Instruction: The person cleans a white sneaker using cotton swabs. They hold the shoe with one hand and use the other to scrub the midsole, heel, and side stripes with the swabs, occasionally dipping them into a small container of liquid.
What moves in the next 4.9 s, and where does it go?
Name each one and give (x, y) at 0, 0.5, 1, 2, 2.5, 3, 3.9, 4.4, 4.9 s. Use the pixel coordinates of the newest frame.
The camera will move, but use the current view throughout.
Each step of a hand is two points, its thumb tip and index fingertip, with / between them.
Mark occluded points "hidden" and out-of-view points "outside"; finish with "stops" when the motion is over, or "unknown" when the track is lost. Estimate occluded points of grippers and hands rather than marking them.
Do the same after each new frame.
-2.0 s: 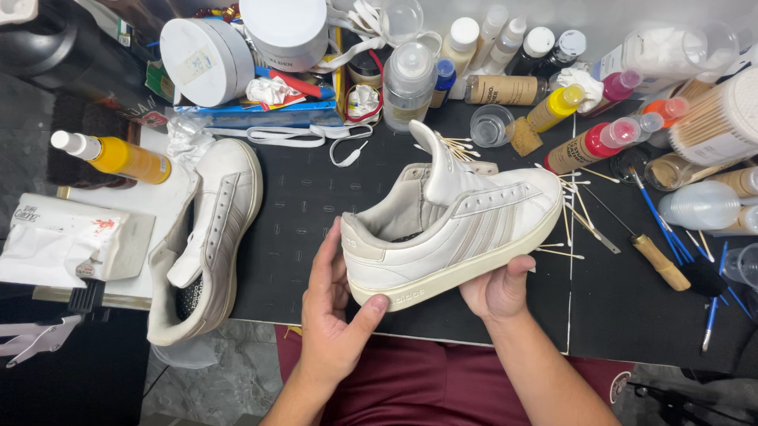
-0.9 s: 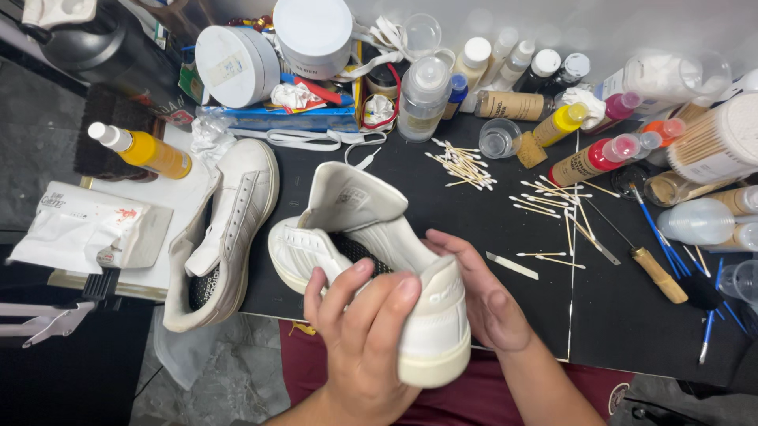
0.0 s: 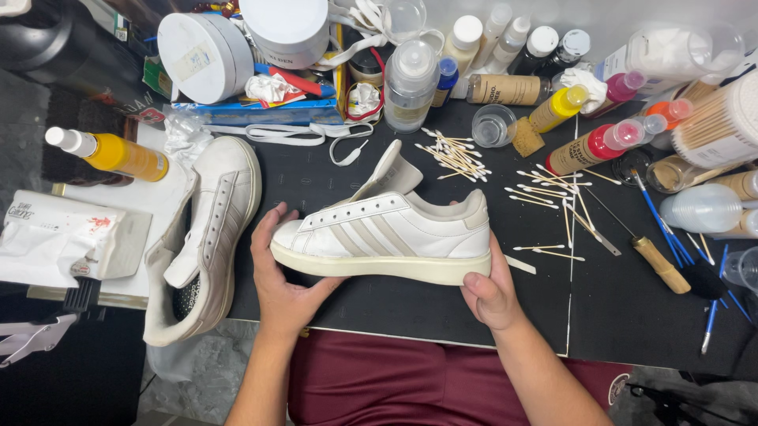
white sneaker with beige stripes: (381, 234) (382, 237) (377, 237) (375, 241) (364, 238) (376, 242) (370, 240) stops
wooden cotton swab: hidden hidden hidden hidden hidden hidden (507, 132) (469, 242) (460, 247)
left hand: (350, 270)/(275, 208) (345, 269)/(279, 225) (339, 270)/(277, 227) (331, 279)/(283, 254) (320, 286)/(274, 257) (357, 304)/(331, 225) (382, 288)/(357, 195) (379, 288)/(363, 194) (381, 284)/(365, 196)
right hand: (470, 276)/(462, 207) (474, 264)/(473, 209) (490, 251)/(471, 212) (468, 246)/(475, 204) (552, 214)/(556, 203) (542, 207)/(547, 198) (518, 138)/(517, 133) (465, 247)/(465, 231) (453, 248)/(454, 236)

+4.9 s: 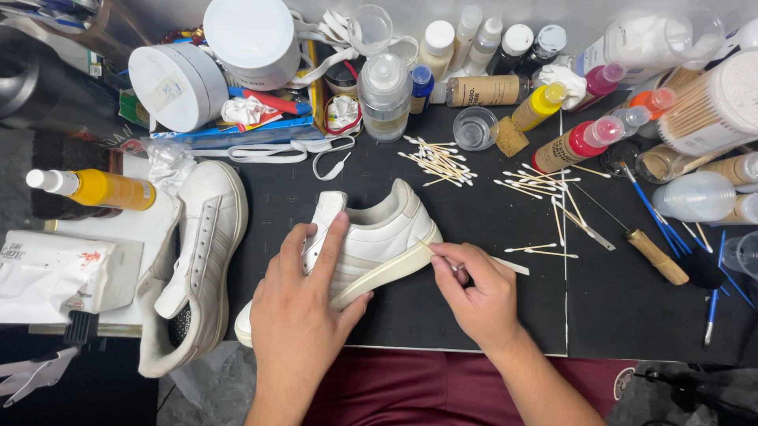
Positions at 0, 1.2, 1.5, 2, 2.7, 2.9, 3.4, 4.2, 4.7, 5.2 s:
white sneaker with beige stripes: (346, 258) (348, 258) (339, 260) (329, 243) stops
wooden cotton swab: (443, 257) (454, 243) (494, 154) (493, 138) (443, 250) (444, 250) (445, 244) (438, 254) stops
left hand: (365, 301)/(338, 215) (364, 300)/(340, 218) (386, 283)/(388, 203) (368, 293)/(398, 210) (362, 289)/(382, 214) stops
right hand: (436, 259)/(436, 246) (452, 243)/(451, 233) (496, 157)/(498, 150) (485, 131)/(488, 132) (444, 253)/(438, 244) (444, 251)/(441, 242) (444, 248)/(442, 239) (437, 253)/(436, 246) stops

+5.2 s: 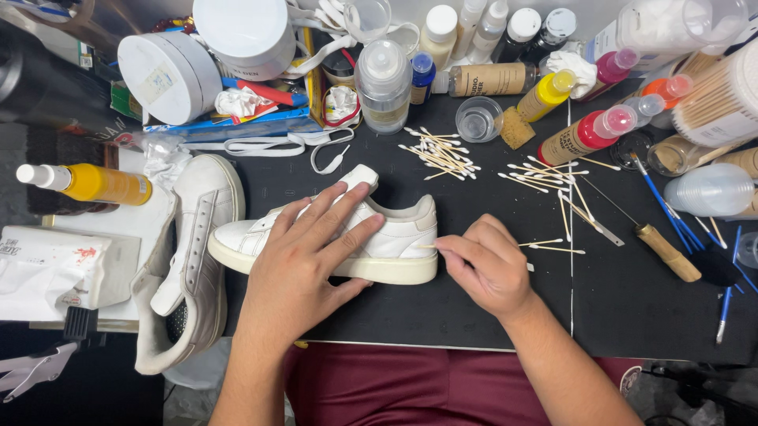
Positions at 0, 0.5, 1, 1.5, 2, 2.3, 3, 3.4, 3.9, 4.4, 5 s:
wooden cotton swab: (442, 247) (443, 242) (445, 240) (455, 238) (491, 166) (494, 134) (464, 227) (452, 241) (450, 244) (448, 239) (448, 238)
left hand: (362, 290)/(381, 216) (361, 290)/(382, 217) (360, 289)/(381, 217) (360, 292)/(382, 217) (363, 288)/(385, 211) (363, 289)/(385, 213) (395, 291)/(378, 205) (415, 266)/(389, 204) stops
right hand: (440, 251)/(439, 242) (441, 248)/(439, 240) (445, 242)/(445, 237) (447, 242)/(448, 238) (493, 172)/(496, 167) (488, 130)/(491, 129) (471, 229)/(463, 223) (450, 247)/(448, 238) (441, 246)/(441, 241) stops

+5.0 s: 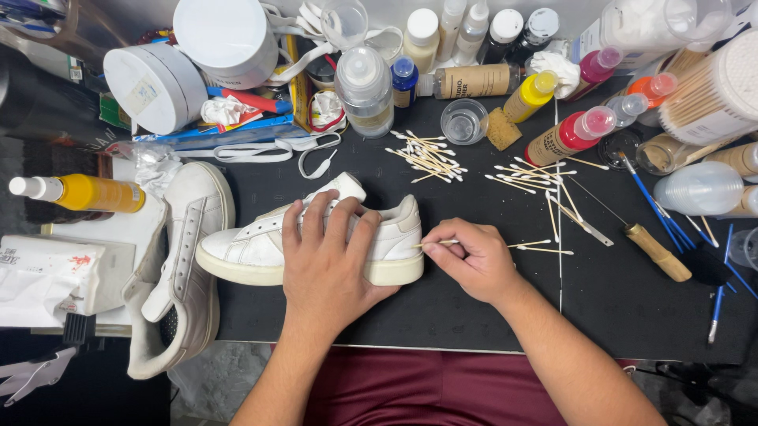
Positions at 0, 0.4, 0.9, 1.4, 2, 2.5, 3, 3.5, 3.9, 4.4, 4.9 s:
white sneaker with beige stripes: (314, 241) (313, 242) (312, 242) (312, 244) (323, 266) (320, 281) (320, 264) (338, 237) stops
wooden cotton swab: (439, 243) (431, 253) (428, 254) (425, 258) (467, 216) (465, 197) (472, 196) (480, 137) (477, 124) (471, 247) (466, 242)
left hand: (401, 275)/(375, 215) (403, 273)/(374, 215) (404, 274)/(374, 215) (403, 273)/(374, 215) (399, 307)/(353, 250) (379, 323)/(316, 276) (391, 305)/(372, 252) (410, 291)/(417, 219) (410, 290)/(417, 222) (414, 283)/(408, 214) (418, 283)/(407, 218)
right hand: (428, 250)/(427, 245) (426, 251)/(427, 246) (423, 252)/(424, 247) (419, 254)/(423, 248) (462, 218)/(465, 214) (459, 205)/(465, 201) (469, 205)/(467, 195) (478, 148)/(483, 141) (471, 126)/(476, 124) (466, 249)/(463, 241) (455, 245)/(454, 238)

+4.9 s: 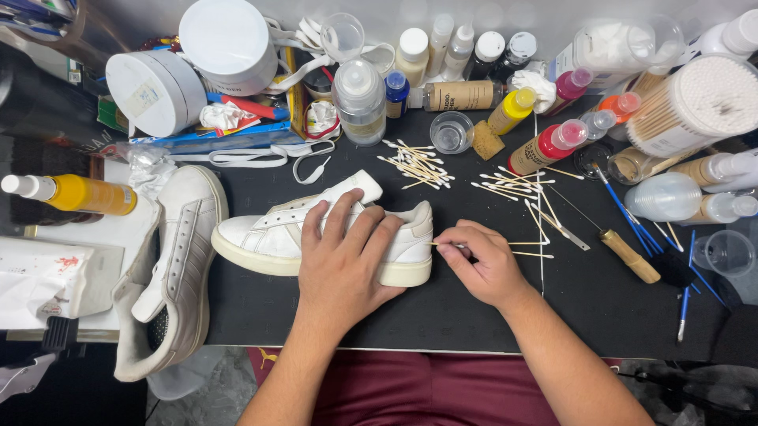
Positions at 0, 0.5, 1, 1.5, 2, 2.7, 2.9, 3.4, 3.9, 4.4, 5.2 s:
white sneaker with beige stripes: (327, 238) (327, 238) (327, 237) (328, 238) (325, 243) (365, 250) (363, 249) (380, 228) (397, 225) stops
wooden cotton swab: (450, 244) (450, 248) (441, 254) (435, 252) (436, 247) (469, 137) (465, 134) (514, 239) (472, 271) (464, 282) (460, 282)
left hand: (405, 282)/(395, 218) (403, 283)/(396, 217) (402, 283)/(395, 217) (405, 280)/(396, 217) (400, 285)/(394, 222) (383, 301)/(365, 255) (384, 301)/(358, 252) (408, 282)/(388, 217) (426, 277)/(426, 213) (427, 280)/(428, 213) (436, 283)/(437, 221)
right hand: (440, 247)/(439, 240) (440, 250)/(438, 246) (433, 255)/(432, 252) (437, 254)/(436, 252) (438, 250)/(436, 244) (463, 140)/(471, 135) (462, 135)/(467, 135) (522, 248)/(529, 235) (482, 279)/(484, 267) (474, 291)/(473, 273) (463, 297)/(466, 281)

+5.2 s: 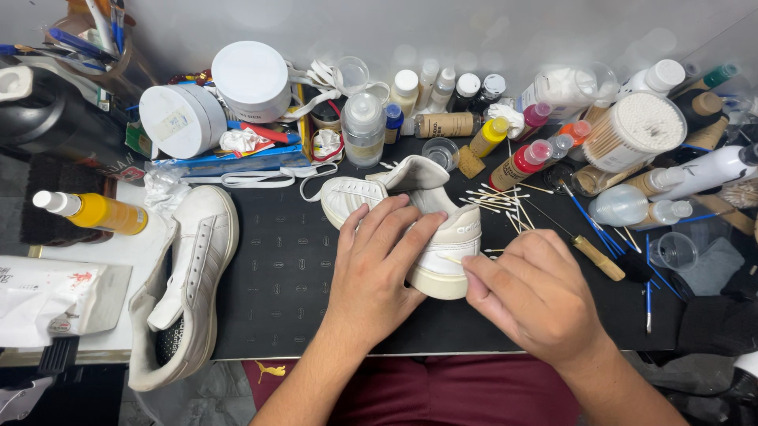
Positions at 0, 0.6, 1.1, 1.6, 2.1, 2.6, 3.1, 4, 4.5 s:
white sneaker with beige stripes: (405, 226) (409, 227) (382, 232) (370, 231) (377, 227) (383, 230) (385, 231) (391, 232) (394, 233)
wooden cotton swab: (462, 264) (454, 270) (471, 176) (448, 152) (437, 280) (440, 260) (445, 259) (448, 272) (450, 273)
left hand: (438, 275)/(440, 215) (436, 274)/(447, 216) (398, 278)/(382, 223) (391, 282)/(362, 225) (399, 277)/(378, 217) (402, 276)/(389, 221) (404, 277)/(394, 222) (414, 277)/(407, 223) (417, 280)/(414, 227)
right hand: (464, 279)/(468, 260) (461, 285)/(465, 264) (474, 178)/(477, 172) (451, 150)/(458, 152) (446, 277)/(451, 264) (443, 255)/(449, 244) (450, 253)/(454, 244) (454, 266)/(457, 261) (454, 275)/(459, 266)

